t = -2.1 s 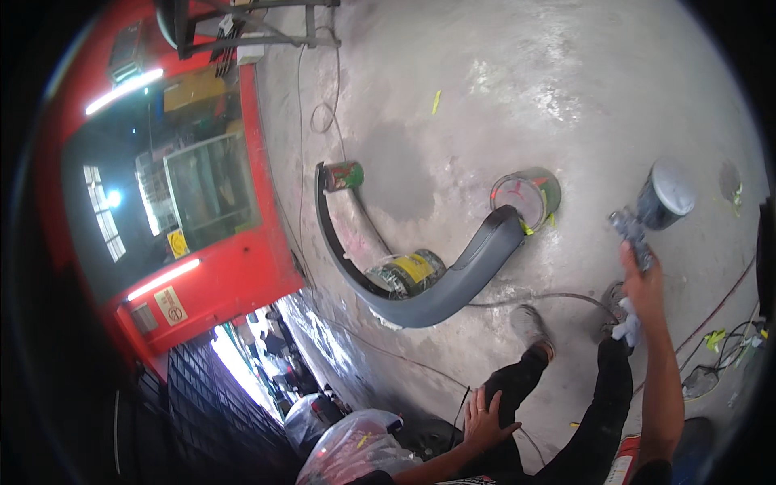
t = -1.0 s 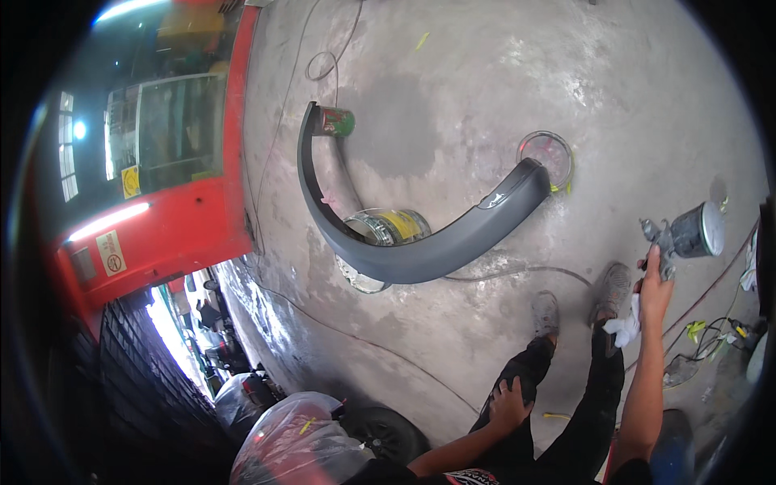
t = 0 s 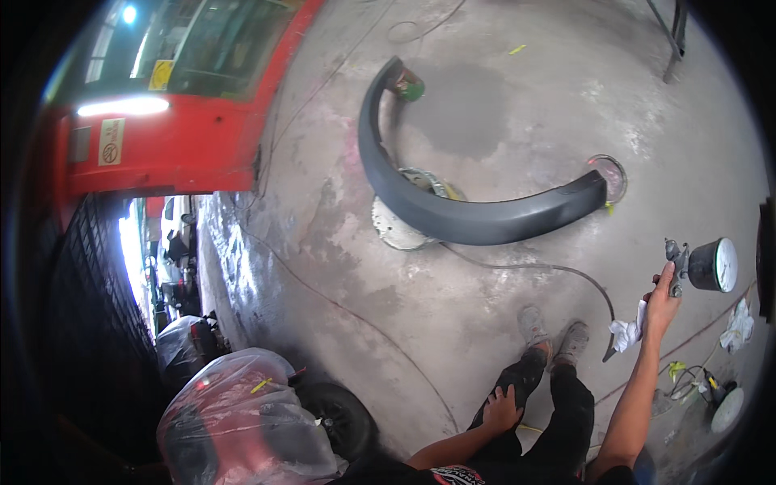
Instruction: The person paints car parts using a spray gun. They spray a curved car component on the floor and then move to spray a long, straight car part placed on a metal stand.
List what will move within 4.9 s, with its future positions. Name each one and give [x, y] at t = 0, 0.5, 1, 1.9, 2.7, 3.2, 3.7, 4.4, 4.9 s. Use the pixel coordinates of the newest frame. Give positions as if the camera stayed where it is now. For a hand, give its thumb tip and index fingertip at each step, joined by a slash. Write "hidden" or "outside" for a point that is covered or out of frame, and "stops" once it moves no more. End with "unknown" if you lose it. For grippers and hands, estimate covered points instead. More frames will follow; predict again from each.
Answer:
paint spray gun with cup: [691, 264] [458, 251] [539, 359] [500, 326] [391, 228] [454, 327] [336, 183] [387, 281] [327, 235]
air hose: [558, 268] [492, 334] [441, 300] [491, 342] [379, 391] [340, 336] [320, 316] [301, 262] [291, 219]
left hand: [519, 408]/[508, 386] [460, 379]/[448, 354] [415, 370]/[414, 349] [460, 437]/[478, 434] [347, 367]/[348, 362] [318, 323]/[321, 317] [300, 312]/[302, 309] [286, 254]/[289, 249] [274, 206]/[279, 202]
right hand: [664, 263]/[653, 278] [448, 274]/[447, 290] [517, 333]/[521, 333] [481, 333]/[478, 340] [378, 242]/[382, 258] [440, 292]/[453, 302] [325, 193]/[334, 203] [380, 260]/[388, 265] [316, 228]/[316, 230]

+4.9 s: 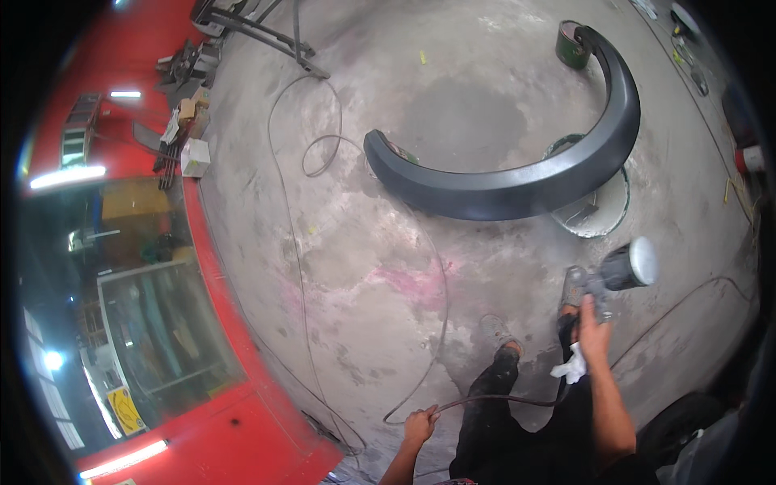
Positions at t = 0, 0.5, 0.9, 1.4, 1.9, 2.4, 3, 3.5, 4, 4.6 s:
paint spray gun with cup: [609, 275] [631, 284] [596, 284] [712, 232] [524, 248] [508, 255] [577, 346] [395, 261] [363, 241] [398, 257]
air hose: [475, 398] [464, 381] [482, 384] [500, 325] [423, 346] [393, 332] [387, 348] [337, 325] [303, 271] [311, 279]
left hand: [438, 415]/[436, 406] [433, 398]/[430, 391] [453, 392]/[448, 385] [464, 353]/[456, 348] [390, 347]/[386, 343] [355, 330]/[356, 328] [353, 359]/[352, 353] [307, 339]/[307, 334] [278, 286]/[279, 280] [281, 281]/[283, 276]
right hand: [589, 295]/[581, 308] [602, 296]/[593, 304] [589, 319]/[583, 320] [696, 224]/[685, 229] [504, 281]/[505, 280] [464, 266]/[470, 268] [546, 324]/[537, 325] [370, 266]/[378, 269] [341, 235]/[352, 242] [365, 254]/[369, 261]

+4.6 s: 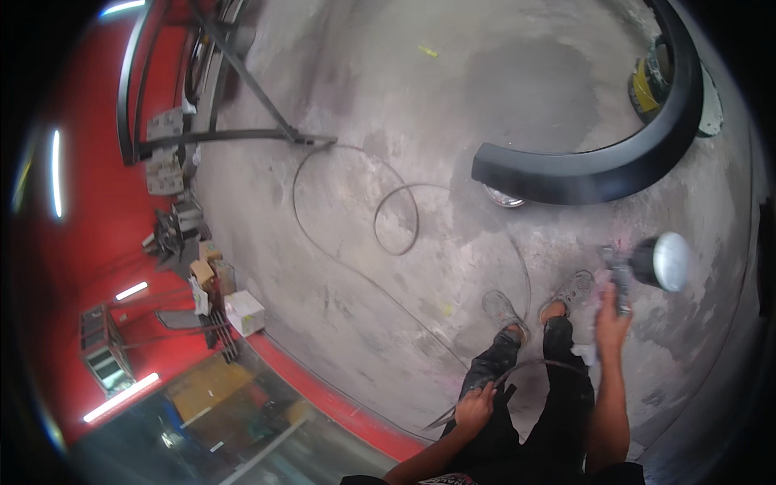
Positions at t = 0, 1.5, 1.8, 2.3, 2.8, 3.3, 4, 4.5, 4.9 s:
paint spray gun with cup: [640, 266] [539, 207] [697, 327] [518, 267] [540, 252] [603, 249] [632, 119] [543, 14] [602, 48]
air hose: [527, 363] [460, 323] [485, 327] [388, 318] [372, 239] [372, 53] outside outside outside
left hand: [493, 392]/[490, 384] [426, 328]/[430, 318] [429, 331]/[433, 320] [360, 327]/[361, 317] [312, 226]/[309, 233] [326, 55]/[323, 62] outside outside outside
right hand: [606, 290]/[604, 294] [514, 239]/[530, 245] [672, 289]/[659, 291] [483, 284]/[481, 289] [510, 226]/[494, 228] [596, 184]/[569, 173] [628, 77]/[614, 77] outside [587, 23]/[579, 25]

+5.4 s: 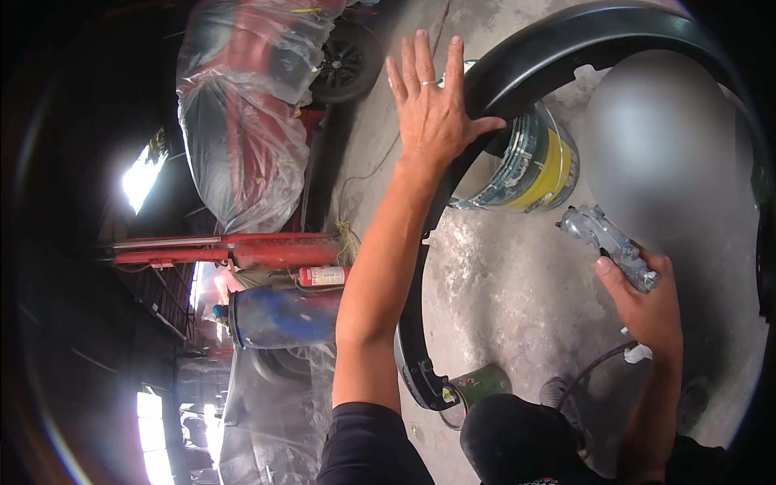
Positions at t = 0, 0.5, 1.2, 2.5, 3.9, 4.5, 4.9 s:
paint spray gun with cup: [624, 230] [625, 221] [596, 210] hidden hidden hidden hidden
air hose: [590, 366] [569, 369] [608, 404] [676, 408] [684, 424] [684, 421] [648, 392]
left hand: [499, 127]/[452, 45] [443, 218]/[385, 168] [526, 107]/[468, 60] unknown
right hand: [606, 256]/[617, 259] [623, 248]/[628, 263] [587, 280]/[595, 283] [755, 302]/[740, 314] unknown

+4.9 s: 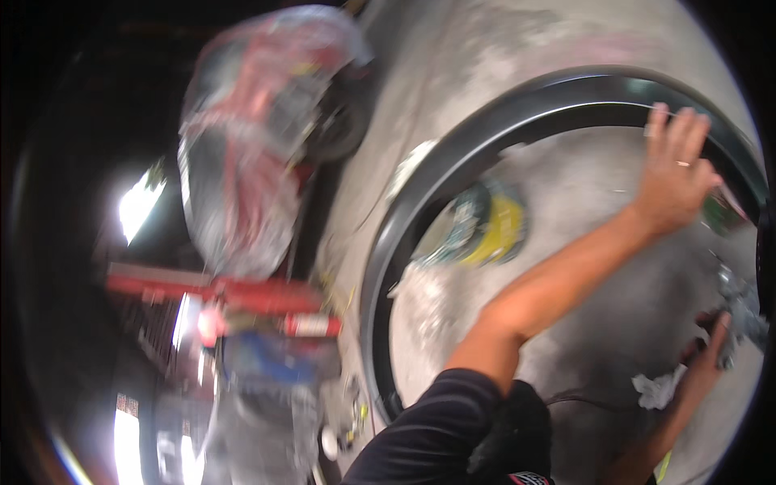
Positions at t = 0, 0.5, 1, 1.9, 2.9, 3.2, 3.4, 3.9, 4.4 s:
paint spray gun with cup: [744, 306] [639, 248] [615, 261] [572, 266] [548, 281] [434, 348] [416, 437] [470, 264] hidden
air hose: [582, 399] [524, 415] [507, 421] [503, 413] [508, 421] [475, 441] outside [472, 438] [606, 422]
left hand: [702, 187]/[687, 172] [436, 233]/[378, 187] [409, 279]/[346, 249] [388, 331]/[334, 302] [477, 462]/[482, 461] outside/[448, 484] outside outside/[422, 473] [563, 427]/[576, 420]
right hand: [723, 311]/[709, 311] [618, 280]/[612, 281] [585, 293]/[582, 298] [573, 292]/[574, 287] [528, 277]/[531, 271] [453, 391]/[471, 382] [433, 462]/[446, 450] [467, 307]/[478, 321] unknown

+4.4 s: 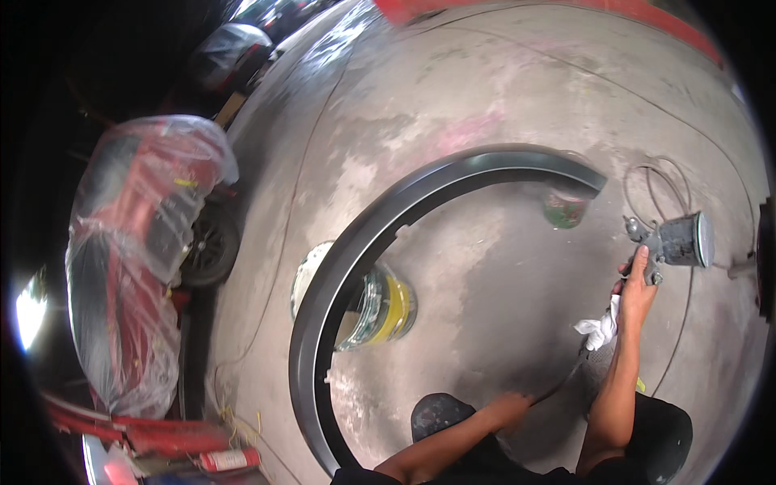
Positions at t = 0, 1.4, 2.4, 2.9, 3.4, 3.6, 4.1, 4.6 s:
paint spray gun with cup: [663, 245] [608, 131] [246, 281] outside [331, 245] [472, 99] [623, 156] [586, 39]
air hose: [552, 390] [587, 351] [388, 414] outside outside [591, 455] [551, 340] [644, 202]
left hand: [520, 416]/[526, 406] outside/[506, 479] outside [631, 475]/[588, 477] outside outside [508, 399]/[479, 389] [532, 296]/[539, 271]
right hand: [643, 248]/[629, 265] [592, 143]/[592, 182] [252, 316]/[280, 317] outside [334, 283]/[364, 305] [468, 118]/[488, 154] [603, 165]/[604, 191] [564, 31]/[560, 57]

